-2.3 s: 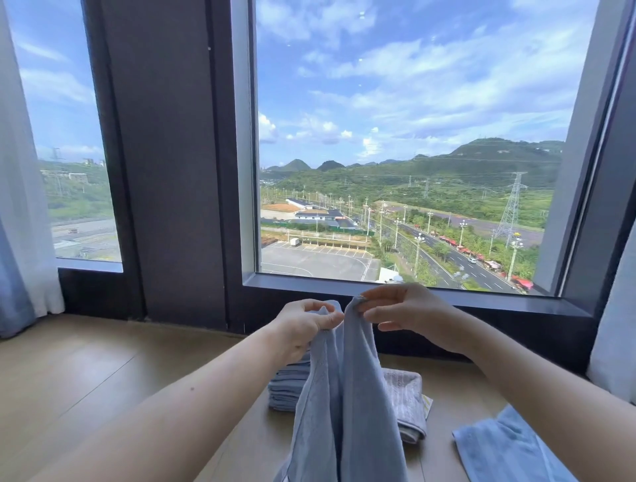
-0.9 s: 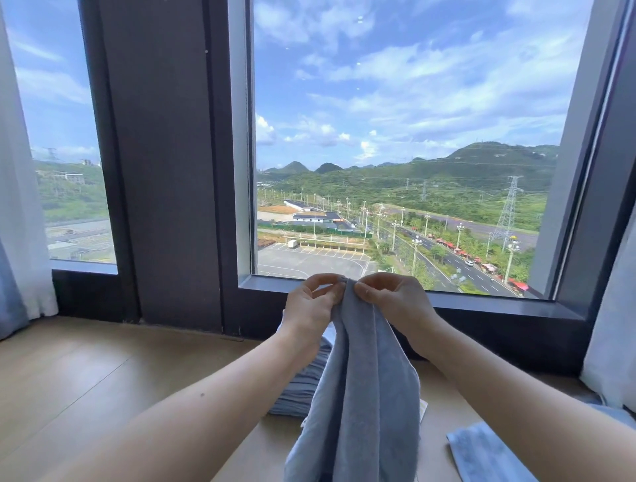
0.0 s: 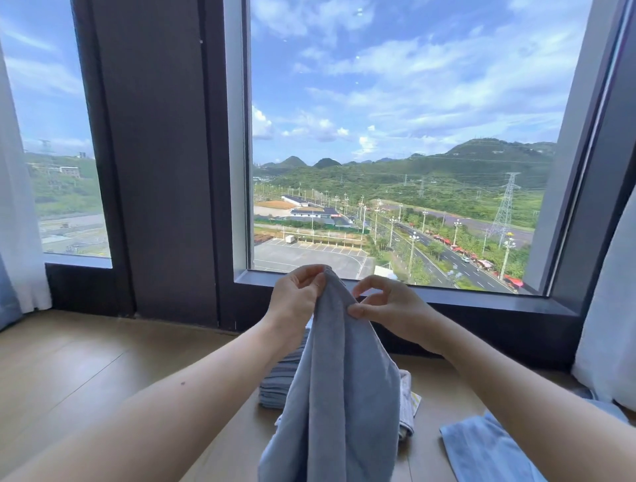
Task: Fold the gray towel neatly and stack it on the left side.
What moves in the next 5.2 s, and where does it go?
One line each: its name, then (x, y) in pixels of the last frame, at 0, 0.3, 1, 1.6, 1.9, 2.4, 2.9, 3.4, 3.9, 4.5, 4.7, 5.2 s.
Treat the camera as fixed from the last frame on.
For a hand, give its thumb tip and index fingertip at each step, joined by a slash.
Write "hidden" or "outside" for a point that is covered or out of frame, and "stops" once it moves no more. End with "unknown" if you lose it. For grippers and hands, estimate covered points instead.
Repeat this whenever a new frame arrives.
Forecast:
gray towel: (336, 388) (325, 389) (332, 364) (339, 373) (343, 379) (327, 384) (347, 373) (345, 381) (355, 374) (340, 375) (337, 371) (336, 383)
left hand: (325, 273)/(331, 268) (319, 269)/(325, 264) (317, 254)/(328, 248) (291, 268)/(306, 264) (289, 289)/(301, 287) (254, 284)/(259, 284) (254, 283)/(256, 282) (249, 289)/(250, 290) (253, 293)/(257, 291) (241, 280)/(244, 280) (243, 287)/(244, 288) (238, 301)/(241, 305)
right hand: (345, 309)/(346, 299) (339, 328)/(328, 309) (333, 306)/(329, 302) (395, 302)/(393, 322) (401, 299)/(409, 315) (435, 303)/(430, 320) (477, 304)/(463, 311) (477, 303)/(467, 309) (477, 295)/(474, 308) (458, 286)/(455, 303) (458, 299)/(458, 314) (458, 302)/(455, 312)

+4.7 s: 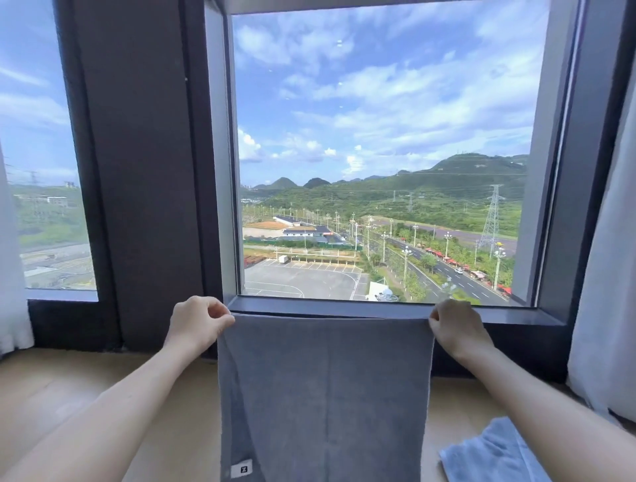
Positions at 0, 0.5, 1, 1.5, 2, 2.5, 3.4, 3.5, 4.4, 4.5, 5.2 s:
gray towel: (326, 400) (326, 412) (319, 405) (315, 398) (313, 415) (323, 421) (313, 425) (310, 427) (317, 413) (315, 419) (298, 408)
left hand: (229, 317)/(230, 318) (225, 332)/(228, 336) (220, 319)/(223, 323) (216, 311)/(212, 319) (215, 319)/(212, 327) (218, 337)/(221, 340) (212, 344)/(207, 353) (206, 343)/(204, 353) (320, 321)/(321, 323) (323, 320)/(321, 321) (283, 317)/(296, 308)
right hand: (443, 318)/(443, 334) (443, 321)/(440, 332) (438, 314)/(432, 326) (425, 312)/(425, 322) (423, 323)/(425, 331) (433, 327)/(434, 334) (415, 337)/(417, 349) (404, 331)/(420, 349) (323, 309)/(318, 326) (331, 296)/(312, 329) (353, 356)/(354, 332)

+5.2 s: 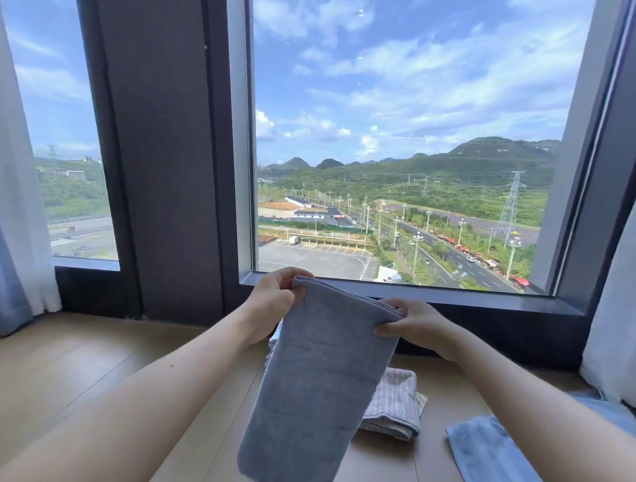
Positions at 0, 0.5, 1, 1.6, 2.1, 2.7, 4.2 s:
gray towel: (316, 378) (351, 392) (337, 387) (333, 333) (320, 361) (339, 368) (332, 365)
left hand: (303, 290)/(316, 282) (335, 330)/(332, 304) (332, 287)/(338, 292) (265, 264)/(273, 267) (248, 296)/(251, 306) (333, 303)/(338, 306) (306, 352)/(295, 332)
right hand: (371, 332)/(371, 309) (342, 315)/(340, 317) (359, 342)/(371, 346) (420, 326)/(420, 330) (410, 329)/(418, 342) (345, 301)/(353, 316) (350, 331)/(334, 354)

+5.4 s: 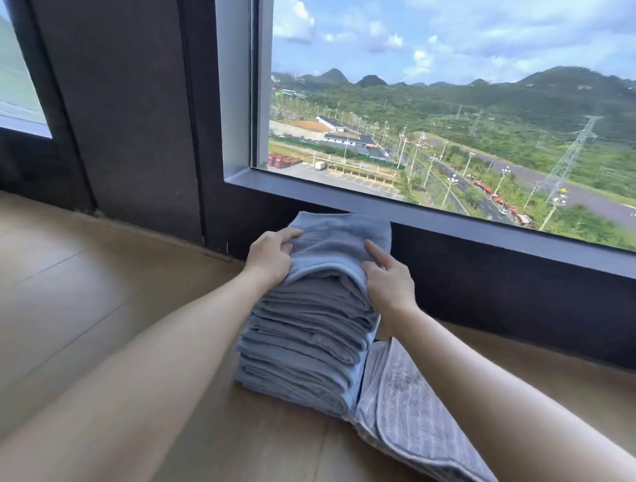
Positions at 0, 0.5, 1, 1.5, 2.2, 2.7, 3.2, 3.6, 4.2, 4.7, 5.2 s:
gray towel: (333, 248) (343, 245) (347, 250) (340, 242) stops
gray towel: outside outside outside outside outside (548, 411) (506, 362) (465, 343) (382, 373) (389, 406) (402, 406)
left hand: (286, 245)/(299, 231) (298, 226)/(307, 241) (359, 259)/(357, 246) (635, 412)/(625, 392) outside outside unknown
right hand: (367, 260)/(365, 237) (371, 247)/(373, 232) (386, 268)/(390, 248) outside outside outside unknown

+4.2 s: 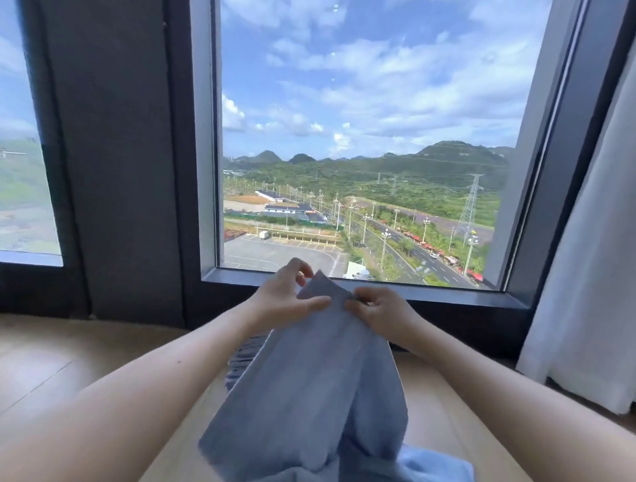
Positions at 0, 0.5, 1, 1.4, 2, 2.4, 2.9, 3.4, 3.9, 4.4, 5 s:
gray towel: (318, 388) (317, 422) (326, 421) (310, 433) (324, 418) (305, 420) (283, 399) (318, 428) (300, 417) (281, 432) (314, 438)
left hand: (330, 298)/(316, 277) (283, 277)/(289, 284) (326, 308)/(319, 282) (291, 271)/(289, 275) (322, 303)/(320, 299) (324, 298)/(323, 293) (249, 268)/(249, 269) (333, 319)/(324, 314) (298, 288)/(295, 303) (266, 307)/(270, 310) (315, 307)/(307, 297)
right hand: (343, 301)/(350, 316) (349, 342)/(357, 352) (331, 305)/(354, 316) (327, 324)/(334, 333) (324, 281)/(321, 288) (314, 291)/(315, 301) (363, 333)/(367, 350) (329, 296)/(333, 308) (346, 332)/(355, 348) (349, 328)/(354, 346) (328, 288)/(326, 305)

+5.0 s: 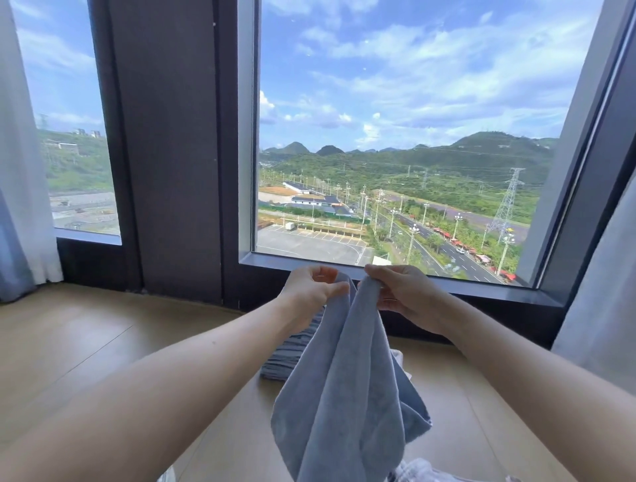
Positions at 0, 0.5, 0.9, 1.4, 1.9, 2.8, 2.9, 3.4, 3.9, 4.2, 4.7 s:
gray towel: (348, 388) (349, 380) (349, 390) (339, 382) (339, 381) (322, 368) (319, 370) (307, 378) (317, 364) (319, 352) (323, 359)
left hand: (350, 283)/(343, 274) (354, 269)/(350, 266) (360, 276)/(358, 269) (338, 263)/(348, 258) (341, 263)/(353, 261) (277, 252)/(287, 251) (271, 256)/(281, 255) (242, 263)/(255, 263) (241, 261)/(250, 264) (237, 263)/(246, 266) (234, 267)/(245, 270)
right hand: (362, 266)/(360, 281) (350, 276)/(354, 279) (351, 282)/(357, 281) (360, 315)/(359, 315) (356, 316)/(353, 309) (419, 304)/(407, 309) (412, 308)/(399, 314) (374, 343)/(403, 353) (424, 311)/(428, 328) (435, 304)/(428, 311) (425, 292)/(425, 301)

